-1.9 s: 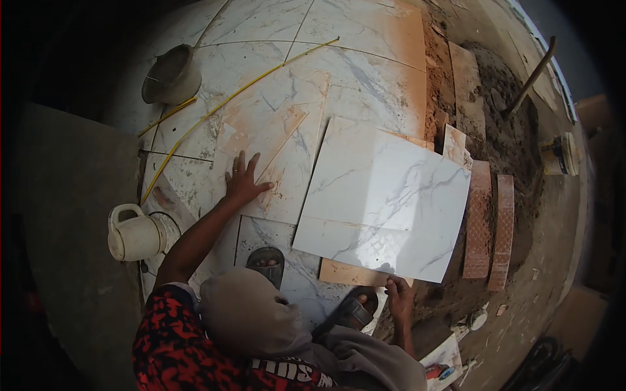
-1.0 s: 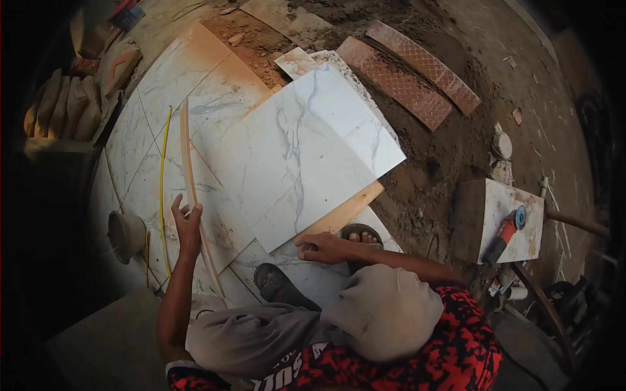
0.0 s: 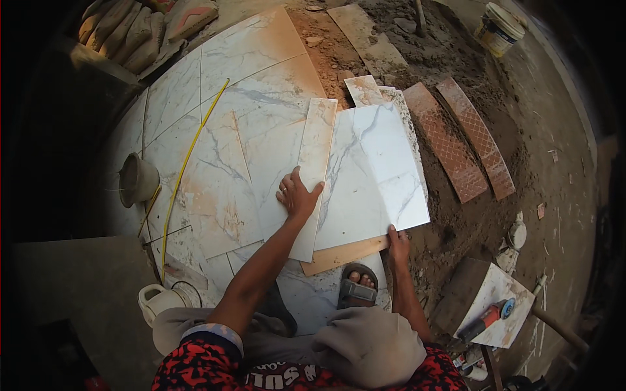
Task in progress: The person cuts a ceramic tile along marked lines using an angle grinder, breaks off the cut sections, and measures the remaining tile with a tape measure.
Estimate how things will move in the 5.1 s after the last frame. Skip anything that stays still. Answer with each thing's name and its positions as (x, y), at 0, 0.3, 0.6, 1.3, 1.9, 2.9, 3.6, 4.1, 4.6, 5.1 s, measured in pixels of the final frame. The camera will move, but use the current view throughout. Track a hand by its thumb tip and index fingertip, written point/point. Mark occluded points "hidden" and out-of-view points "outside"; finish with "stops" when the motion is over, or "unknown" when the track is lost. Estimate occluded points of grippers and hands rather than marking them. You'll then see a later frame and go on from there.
large white marble-pattern tile: (340, 178) (341, 180) (338, 176) (333, 176) (330, 172) (332, 170) (332, 170) (337, 163) stops
long narrow white tile offcut: (312, 171) (305, 163) (305, 163) (305, 163) (305, 163) (305, 163) (305, 163) (305, 163) (305, 163) (315, 155)
left hand: (319, 186)/(294, 170) (273, 198)/(252, 194) (268, 192)/(249, 188) (254, 196)/(250, 195) (252, 194)/(247, 192) (250, 192)/(252, 192) (243, 191)/(248, 197) (255, 192)/(259, 201) (256, 198)/(261, 200) (316, 190)/(292, 168)
right hand: (392, 226)/(389, 227) (392, 227)/(388, 224) (388, 225)/(385, 221) (385, 254)/(380, 251) (389, 237)/(385, 232) (397, 243)/(392, 237) (406, 226)/(398, 220) (432, 190)/(420, 183) (429, 187)/(418, 182) (428, 209)/(427, 208)

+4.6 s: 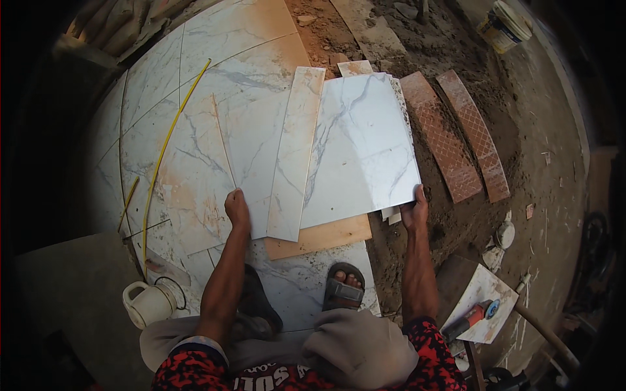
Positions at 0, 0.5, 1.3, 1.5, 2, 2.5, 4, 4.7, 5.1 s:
yellow measuring tape blade: (159, 158) (159, 158) (159, 158) (159, 158) (159, 158) (159, 158) (236, 204) (254, 232) (256, 234)
long narrow white tile offcut: (295, 152) (301, 152) (302, 153) (281, 158) (260, 127) (241, 122) (248, 123) stops
left hand: (237, 189)/(241, 192) (301, 185)/(275, 160) (316, 193)/(291, 163) (300, 194)/(274, 168) (262, 166)/(250, 136) (222, 163)/(227, 137) (220, 209)/(221, 210) (254, 229)/(253, 230) (253, 232)/(255, 232)
right hand: (420, 184)/(409, 177) (418, 208)/(416, 205) (315, 249)/(320, 232) (304, 259)/(307, 241) (323, 258)/(325, 246) (331, 264)/(335, 255) (372, 233)/(374, 226) (391, 201)/(394, 191) (393, 201)/(393, 193)

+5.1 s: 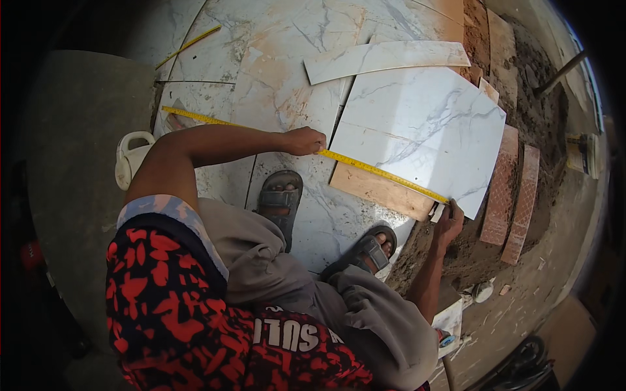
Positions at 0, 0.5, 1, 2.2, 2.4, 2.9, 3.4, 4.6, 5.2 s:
yellow measuring tape blade: (323, 152) (327, 153) (329, 154) (329, 155) (326, 154) (336, 134) (349, 86) (324, 104) (337, 85)
long narrow white tile offcut: (389, 56) (389, 56) (389, 56) (389, 56) (389, 56) (389, 56) (394, 55) (328, 16) (339, 9)
left hand: (322, 149)/(320, 149) (325, 151)/(324, 152) (327, 152)/(325, 153) (327, 151)/(324, 153) (323, 151)/(321, 153) (334, 131)/(332, 131) (361, 59)/(358, 55) (303, 25)/(295, 24) (352, 70)/(347, 72)
right hand: (450, 206)/(453, 199) (442, 204)/(446, 199) (443, 206)/(447, 200) (439, 210)/(442, 208) (438, 209)/(440, 207) (449, 198)/(451, 195) (468, 156)/(468, 153) (467, 155)/(467, 154) (475, 119)/(475, 118)

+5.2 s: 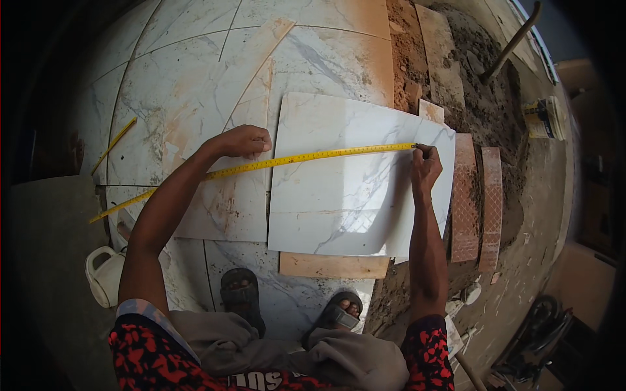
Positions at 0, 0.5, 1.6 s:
yellow measuring tape blade: (262, 164) (280, 109) (287, 99)
left hand: (272, 147)/(268, 149) (277, 109)/(273, 113) (286, 97)/(284, 96)
right hand: (422, 151)/(421, 149) (424, 128)/(425, 126) (420, 129)/(422, 128)

